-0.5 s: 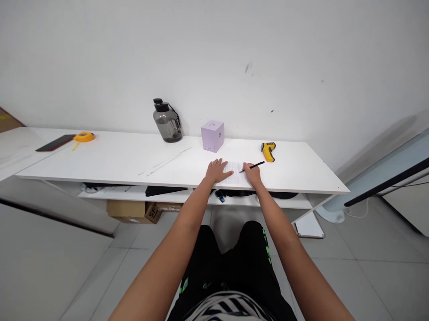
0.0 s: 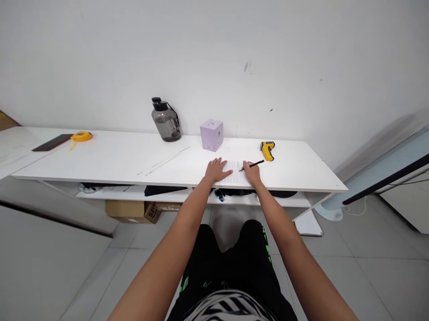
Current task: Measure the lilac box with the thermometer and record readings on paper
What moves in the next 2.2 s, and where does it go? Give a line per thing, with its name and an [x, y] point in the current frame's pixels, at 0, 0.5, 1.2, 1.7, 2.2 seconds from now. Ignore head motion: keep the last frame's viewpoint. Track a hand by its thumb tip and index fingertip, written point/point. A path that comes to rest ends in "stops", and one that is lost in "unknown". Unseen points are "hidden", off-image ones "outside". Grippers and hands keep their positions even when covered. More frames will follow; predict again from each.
black pen: [252, 166] [252, 165] [251, 165] [254, 166] [237, 165]
right hand: [244, 162]/[242, 168] [245, 162]/[243, 169] [244, 162]/[243, 169] [247, 157]/[244, 165] [242, 162]/[241, 160]

